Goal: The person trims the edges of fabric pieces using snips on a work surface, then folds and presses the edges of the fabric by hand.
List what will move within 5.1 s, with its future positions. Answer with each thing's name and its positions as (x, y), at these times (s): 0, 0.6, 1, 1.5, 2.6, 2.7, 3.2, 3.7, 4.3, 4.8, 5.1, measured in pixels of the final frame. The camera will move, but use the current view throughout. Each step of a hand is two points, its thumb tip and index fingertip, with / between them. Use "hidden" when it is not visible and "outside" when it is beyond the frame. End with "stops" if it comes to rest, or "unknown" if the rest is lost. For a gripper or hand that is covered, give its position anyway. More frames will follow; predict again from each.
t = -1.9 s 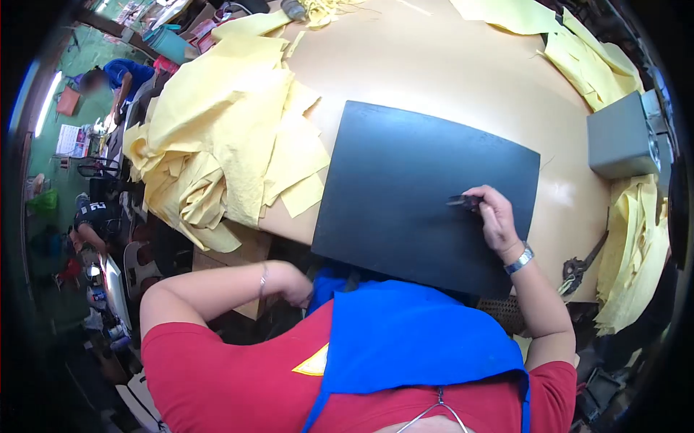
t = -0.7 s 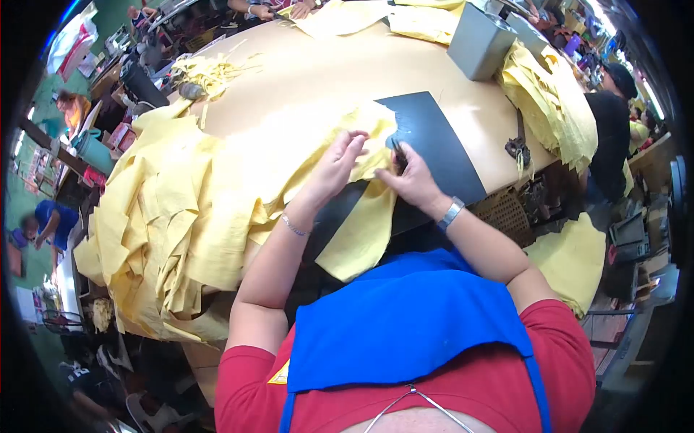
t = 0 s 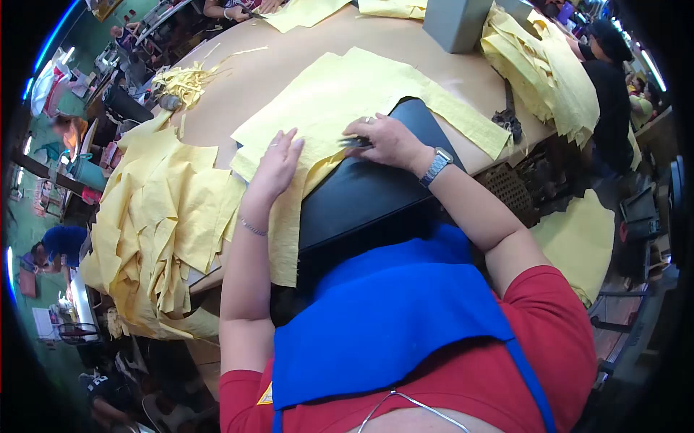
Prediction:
small black thread snips: (357, 142) (350, 199) (331, 154) (322, 130) (321, 167) (322, 168) (319, 171) (318, 171) (399, 117) (383, 114) (382, 116)
yellow fabric piece with curved cutout: (331, 106) (329, 118) (306, 119) (317, 102) (308, 113) (307, 113) (305, 117) (312, 113) (312, 95) (310, 92) (298, 96)
left hand: (302, 146)/(295, 132) (291, 151)/(275, 128) (266, 185)/(242, 185) (292, 165)/(275, 150) (271, 168)/(258, 157) (269, 168)/(257, 156) (271, 168)/(259, 157) (273, 172)/(259, 160) (348, 130)/(345, 124) (341, 123)/(338, 122) (341, 122)/(337, 122)
right hand: (351, 155)/(349, 135) (352, 200)/(342, 199) (332, 163)/(324, 150) (318, 140)/(324, 129) (315, 162)/(308, 184) (317, 164)/(310, 186) (314, 167)/(309, 188) (311, 169)/(309, 190) (402, 109)/(387, 120) (384, 104)/(371, 115) (383, 107)/(372, 118)

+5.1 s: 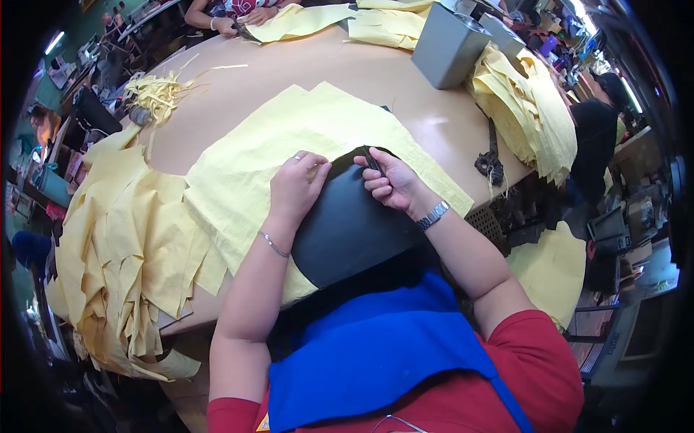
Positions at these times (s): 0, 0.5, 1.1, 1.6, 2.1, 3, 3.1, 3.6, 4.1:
small black thread snips: (372, 162) (370, 160) (424, 129) (450, 130) stops
yellow fabric piece with curved cutout: (284, 135) (287, 137) (308, 133) (273, 184) (282, 252) (299, 242) (299, 241) (298, 245) (286, 239)
left hand: (326, 166)/(322, 164) (327, 166)/(323, 165) (302, 224)/(307, 170) (307, 169)/(276, 130) (346, 229)/(330, 188) (338, 189)/(342, 186) (335, 190)/(339, 186) (332, 193)/(338, 189) (298, 185)/(303, 182)
right hand: (371, 150)/(358, 161) (370, 150)/(357, 160) (421, 128)/(420, 129) (374, 194)/(382, 164) (427, 168)/(422, 160) (371, 182)/(368, 180) (375, 183)/(369, 181) (368, 194)/(355, 182) (361, 200)/(345, 184)

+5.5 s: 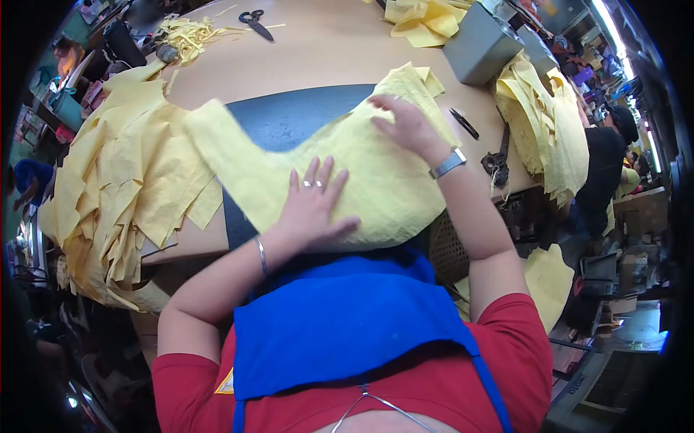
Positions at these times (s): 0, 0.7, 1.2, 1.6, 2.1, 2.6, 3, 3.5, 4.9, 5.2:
yellow fabric piece with curved cutout: (342, 189) (341, 193) (339, 200) (330, 205) (320, 214) (311, 212) (373, 173) (381, 172) (101, 374) (151, 343)
left hand: (356, 223)/(343, 172) (328, 160)/(331, 154) (328, 161)/(328, 156) (306, 182)/(309, 175) (302, 181)/(304, 175) (279, 187)/(284, 186) (258, 181)/(266, 176) (255, 186)/(266, 179) (83, 400)/(86, 404) (148, 313)/(146, 309)
right hand: (375, 121)/(373, 101) (361, 145)/(356, 129) (365, 150)/(370, 116) (335, 192)/(335, 153) (316, 208)/(318, 170) (312, 224)/(307, 178) (306, 231)/(298, 177) (307, 234)/(309, 182) (335, 151)/(332, 128) (336, 154)/(334, 131)

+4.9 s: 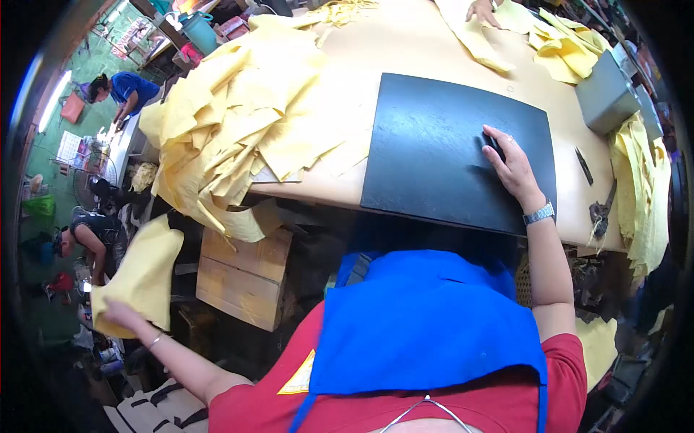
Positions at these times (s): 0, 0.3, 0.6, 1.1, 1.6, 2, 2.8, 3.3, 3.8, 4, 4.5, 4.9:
small black thread snips: (583, 166) (583, 166) (583, 166) (583, 166) (583, 166) (583, 166) (583, 166) (583, 166) (583, 166) (581, 163) (588, 160) (472, 188)
yellow fabric piece with curved cutout: (141, 276) (210, 268) (221, 272) hidden hidden hidden (241, 262) stops
yellow fabric piece with curved cutout: hidden hidden hidden (235, 89) (279, 74) (414, 120) (406, 126) (236, 239) (452, 113) (460, 123) (473, 116) (467, 121)
left hand: (105, 290)/(107, 294) (223, 240)/(222, 236) (205, 234)/(204, 235) (198, 84)/(179, 79) (253, 56)/(250, 38) (470, 189)/(483, 176) (382, 181)/(391, 167) (74, 143)/(70, 115) (429, 83)/(416, 51) (447, 169)/(436, 127) (461, 182)/(461, 150) (441, 164)/(439, 158)
right hand: (485, 149)/(486, 128) (486, 152)/(488, 131) (489, 152)/(490, 137) (488, 157)/(490, 147) (485, 159)/(491, 144) (492, 160)/(503, 124) (555, 147)/(569, 144) (540, 270)/(556, 231) (569, 162)/(573, 154) (584, 171)/(586, 161) (580, 154)/(585, 149) (462, 204)/(472, 178)

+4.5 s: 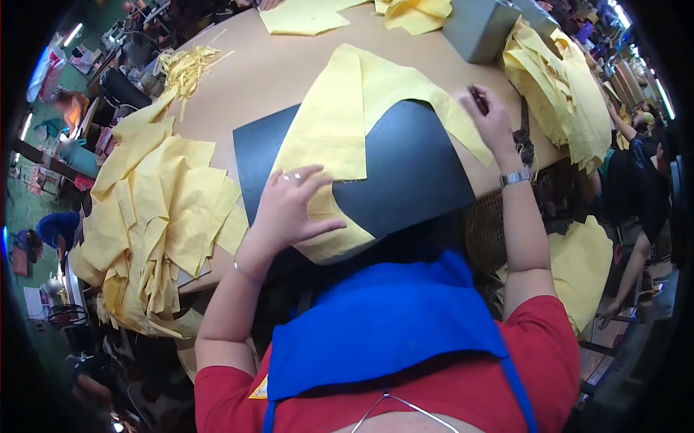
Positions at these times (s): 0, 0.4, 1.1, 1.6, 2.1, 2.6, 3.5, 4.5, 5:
small black thread snips: (478, 100) (351, 207) (366, 217) (367, 187) (340, 161) (323, 166) (319, 169) (363, 174) (298, 187)
yellow fabric piece with curved cutout: (334, 124) (329, 134) (318, 132) (319, 130) (306, 113) (308, 113) (310, 113) (327, 132) (325, 127)
left hand: (337, 208)/(324, 175) (311, 199)/(308, 193) (248, 184)/(269, 186) (261, 183)/(286, 175) (268, 180)/(266, 168) (270, 183)/(269, 169) (270, 182)/(271, 169) (252, 240)/(220, 213) (321, 113)/(325, 104)
right hand: (465, 100)/(469, 90) (345, 231)/(345, 199) (362, 225)/(367, 212) (357, 201)/(359, 190) (335, 146)/(325, 163) (315, 154)/(305, 174) (312, 158)/(307, 180) (349, 189)/(358, 183) (296, 193)/(304, 183)

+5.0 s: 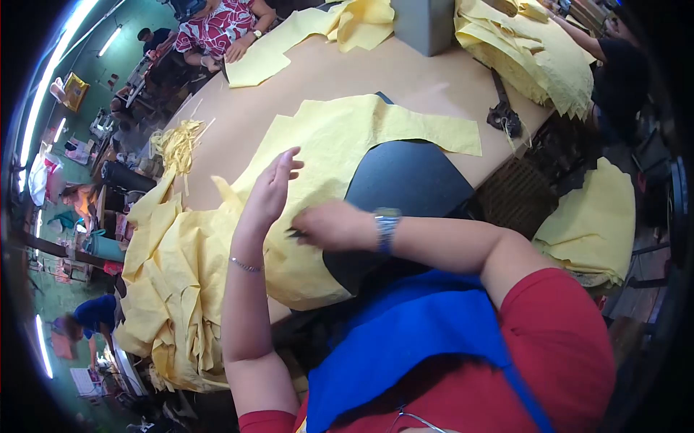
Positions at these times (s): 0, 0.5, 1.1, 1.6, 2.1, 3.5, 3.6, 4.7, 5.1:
small black thread snips: (299, 233) (382, 159) (368, 152) (365, 150) (365, 152) (445, 97) stops
yellow fabric piece with curved cutout: (314, 168) (315, 148) (307, 153) (307, 150) (306, 152) (303, 242) (309, 242) (330, 237) (328, 240)
left hand: (300, 161)/(302, 150) (344, 168)/(341, 165) (342, 167)/(339, 163) (342, 167)/(340, 163) (341, 168)/(339, 161) (330, 277)/(288, 215) (349, 249)/(311, 193) (346, 196)/(350, 192) (342, 199)/(351, 194)
right hand: (301, 238)/(307, 226) (386, 140)/(379, 157) (377, 133)/(370, 148) (376, 133)/(370, 149) (376, 135)/(370, 151) (397, 147)/(389, 133) (401, 143)/(388, 130) (386, 179)/(379, 179) (384, 191)/(372, 182)

